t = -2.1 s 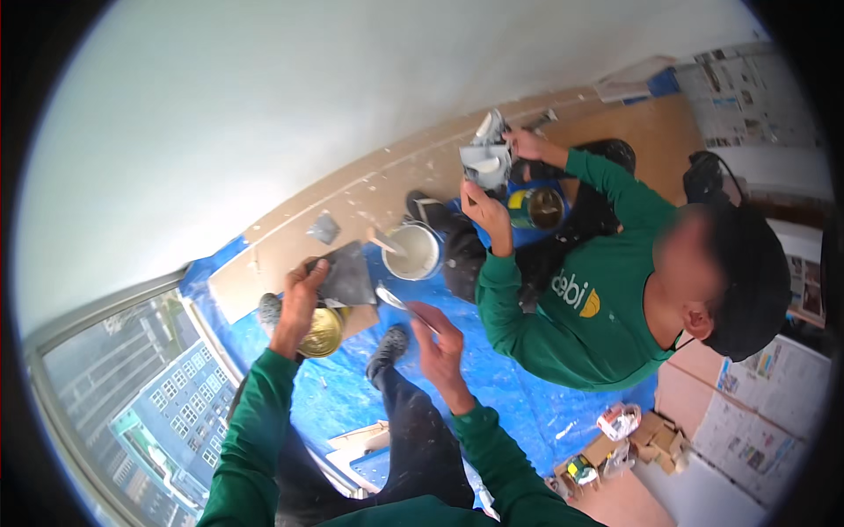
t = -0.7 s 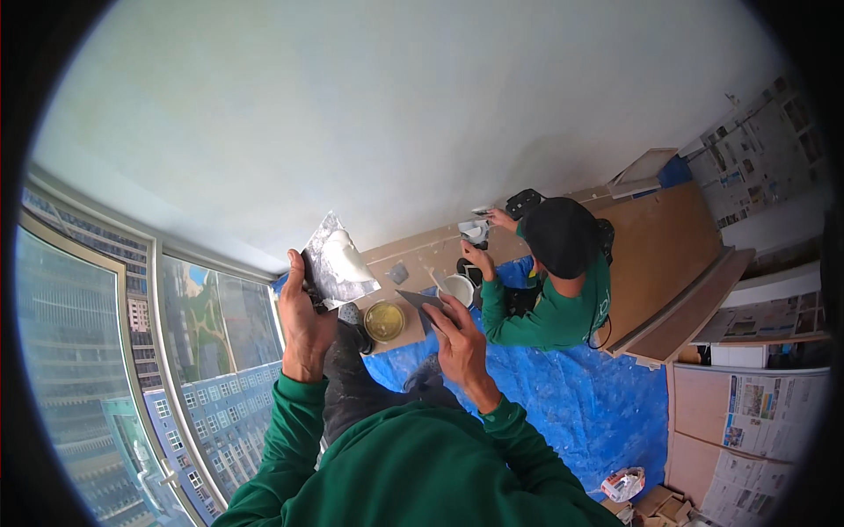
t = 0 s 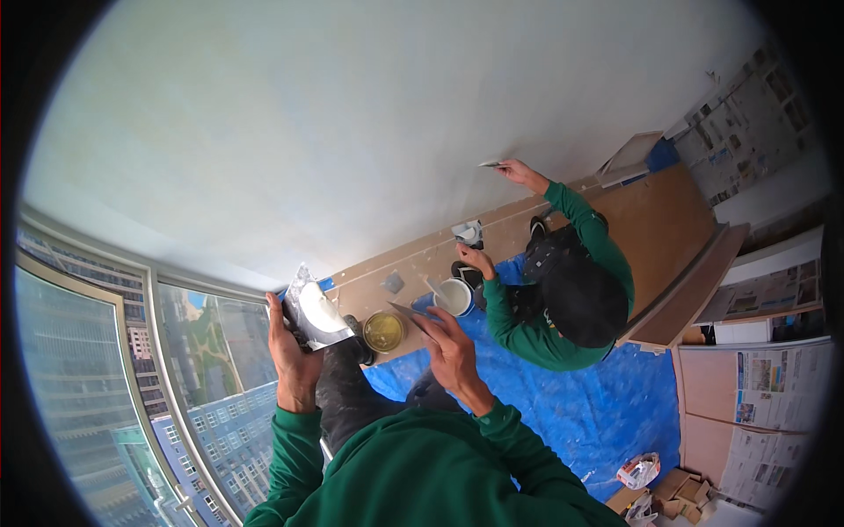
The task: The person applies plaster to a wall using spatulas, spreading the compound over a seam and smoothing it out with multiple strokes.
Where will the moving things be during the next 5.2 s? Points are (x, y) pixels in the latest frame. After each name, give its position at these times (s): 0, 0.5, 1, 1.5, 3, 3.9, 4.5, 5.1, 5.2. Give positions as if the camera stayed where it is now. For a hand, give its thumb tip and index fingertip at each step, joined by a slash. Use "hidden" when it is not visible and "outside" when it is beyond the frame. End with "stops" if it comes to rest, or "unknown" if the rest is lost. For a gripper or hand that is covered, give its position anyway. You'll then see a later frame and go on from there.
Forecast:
silver metal plastering spatula: (311, 312) (312, 314) (315, 303) (324, 307) (177, 3) (156, 199) (207, 198) (221, 210) (223, 205)
dark blue plastering spatula: (411, 315) (413, 316) (439, 298) (460, 289) (463, 111) (464, 93) outside hidden hidden
right hand: (429, 335)/(418, 316) (430, 338)/(421, 317) (451, 315)/(451, 295) (477, 277)/(462, 268) (478, 129)/(469, 118) (474, 89)/(474, 91) outside unknown

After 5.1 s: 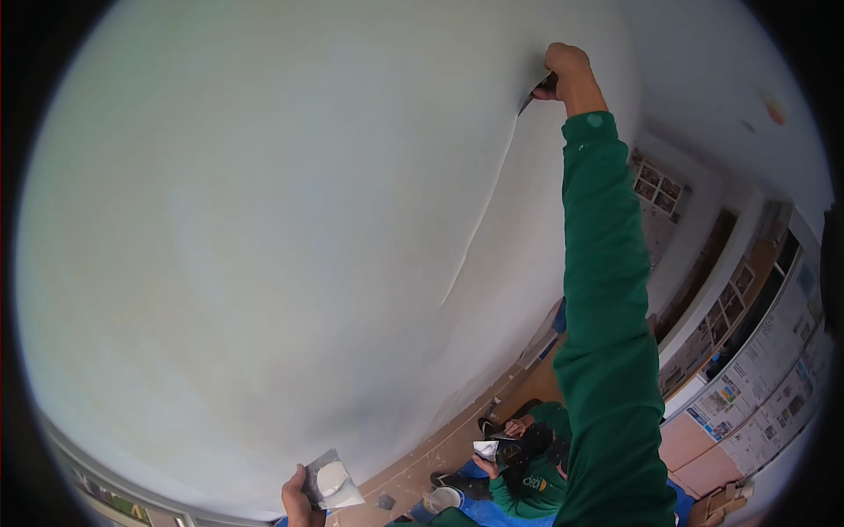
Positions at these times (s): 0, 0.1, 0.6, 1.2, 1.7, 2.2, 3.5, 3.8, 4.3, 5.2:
silver metal plastering spatula: (330, 482) (337, 481) (387, 430) (429, 406) (414, 403) (258, 524) (309, 495) (310, 497) (291, 512) (298, 504)
dark blue plastering spatula: (538, 90) (541, 62) (504, 372) (476, 425) (436, 449) (427, 361) (508, 41) (444, 125) (402, 356) (426, 305)
left hand: (296, 464)/(315, 465) (302, 463)/(321, 463) (356, 406)/(375, 412) (391, 382)/(411, 386) (378, 389)/(393, 396) (215, 517)/(235, 512) (271, 479)/(292, 485) (270, 479)/(290, 487) (252, 493)/(273, 499) (261, 484)/(284, 491)
right hand: (547, 58)/(540, 60) (547, 28)/(543, 34) (533, 377)/(519, 371) (480, 445)/(475, 423) (453, 468)/(437, 445) (418, 371)/(427, 361) (510, 6)/(504, 15) (460, 103)/(454, 113) (386, 369)/(405, 354) (436, 293)/(435, 284)

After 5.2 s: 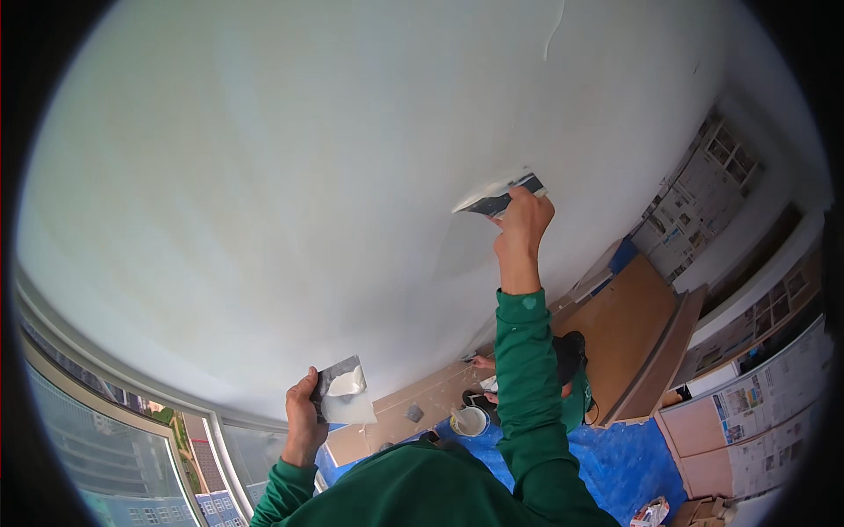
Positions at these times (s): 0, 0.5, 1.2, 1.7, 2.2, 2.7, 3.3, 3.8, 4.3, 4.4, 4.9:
silver metal plastering spatula: (343, 391) (355, 388) (416, 329) (452, 322) (447, 302) (408, 370) (366, 353) (346, 368) (396, 327) (393, 327) (254, 427)
dark blue plastering spatula: (501, 196) outside (503, 306) (498, 349) (494, 337) (467, 334) (456, 344) (416, 326) (442, 347) (426, 362) (432, 303)
left hand: (310, 368)/(332, 377) (321, 361)/(344, 368) (380, 309)/(404, 310) (411, 297)/(432, 305) (420, 315)/(434, 301) (376, 355)/(391, 359) (331, 334)/(349, 338) (313, 353)/(331, 351) (366, 322)/(382, 327) (356, 324)/(369, 326) (216, 424)/(226, 418)
right hand: (512, 185)/(511, 179) outside (527, 323)/(508, 309) (498, 366)/(493, 345) (519, 335)/(508, 328) (484, 342)/(477, 338) (463, 349)/(455, 340) (420, 333)/(416, 328) (459, 373)/(425, 351) (443, 386)/(412, 367) (428, 310)/(434, 303)

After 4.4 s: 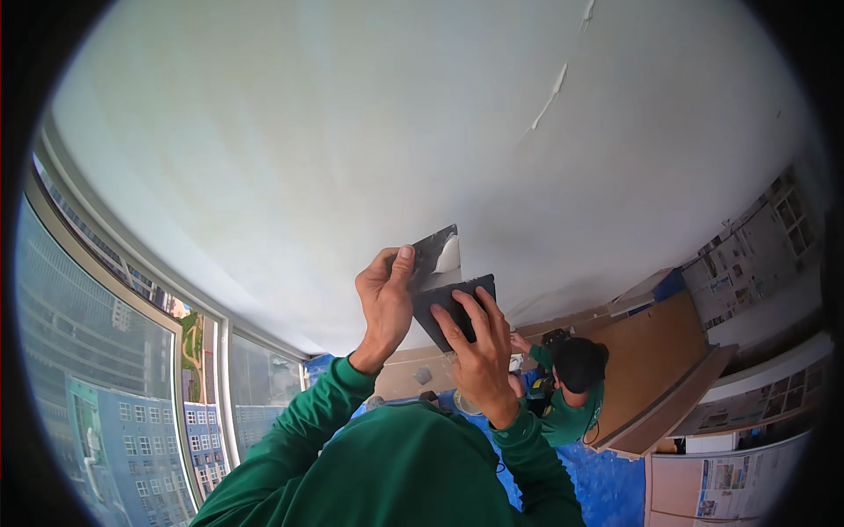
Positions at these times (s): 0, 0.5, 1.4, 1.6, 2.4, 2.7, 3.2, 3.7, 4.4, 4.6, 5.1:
silver metal plastering spatula: (434, 260) (258, 325) (288, 321) (296, 320) (299, 324) (302, 311) (353, 294) (362, 279) (205, 370) (210, 372) (215, 367)
dark blue plastering spatula: (454, 308) (475, 260) (467, 239) (475, 193) outside (370, 274) (389, 297) (386, 317) (395, 288) (352, 279) (377, 294)
left hand: (398, 245)/(410, 253) (220, 312)/(233, 309) (260, 300)/(270, 305) (269, 296)/(277, 300) (278, 294)/(288, 303) (276, 282)/(294, 287) (317, 264)/(340, 274) (323, 266)/(343, 279) (173, 353)/(191, 349) (177, 357)/(193, 353) (185, 345)/(202, 348)
right hand: (463, 339)/(439, 308) (469, 264)/(476, 261) (477, 231)/(476, 228) (488, 176)/(487, 176) unknown

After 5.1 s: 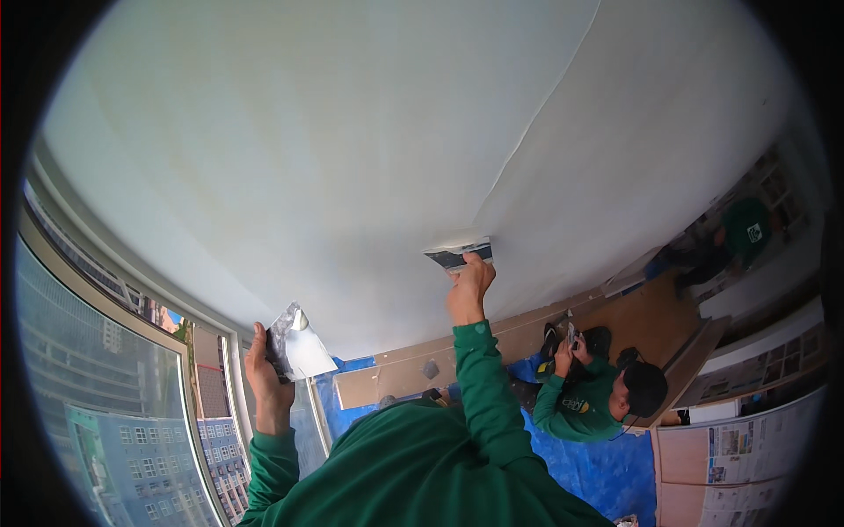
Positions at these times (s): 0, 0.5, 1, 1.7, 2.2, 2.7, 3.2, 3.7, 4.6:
silver metal plastering spatula: (297, 345) (326, 332) (349, 338) (416, 297) (416, 284) (216, 358) (226, 380) (245, 361) (240, 363)
dark blue plastering spatula: (462, 256) (549, 33) hidden (467, 287) (452, 314) (428, 278) (410, 307) (376, 232) (268, 14)
left hand: (256, 324)/(278, 324) (288, 304)/(309, 314) (298, 307)/(320, 315) (373, 263)/(397, 273) (381, 269)/(404, 280) (175, 355)/(193, 352) (188, 374)/(205, 372) (210, 345)/(230, 348) (205, 340)/(225, 346)
right hand: (468, 253)/(472, 249) (588, 4)/(576, 10) unknown

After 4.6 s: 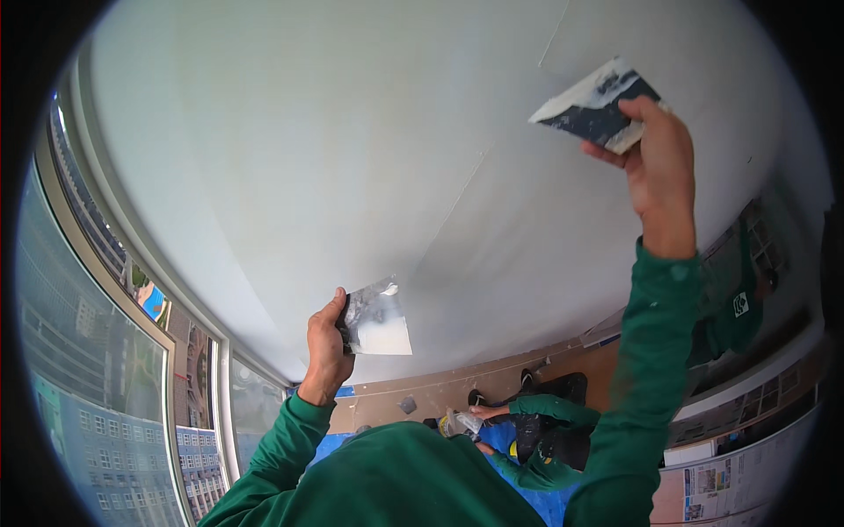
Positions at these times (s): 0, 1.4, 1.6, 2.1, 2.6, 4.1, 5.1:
silver metal plastering spatula: (374, 319) (350, 352) (359, 354) (382, 352) (407, 319) (252, 362) (269, 371)
dark blue plastering spatula: (600, 109) (550, 213) (587, 113) outside (505, 328) (408, 165) (351, 383)
left hand: (337, 290)/(359, 300) (317, 324)/(336, 332) (328, 326)/(347, 336) (351, 321)/(367, 331) (373, 293)/(393, 298) (221, 342)/(237, 343) (240, 340)/(258, 343)
right hand: (624, 100)/(610, 98) (565, 201)/(560, 202) (620, 96)/(612, 98) outside (517, 355)/(506, 332) (461, 141)/(456, 143) (370, 393)/(383, 354)

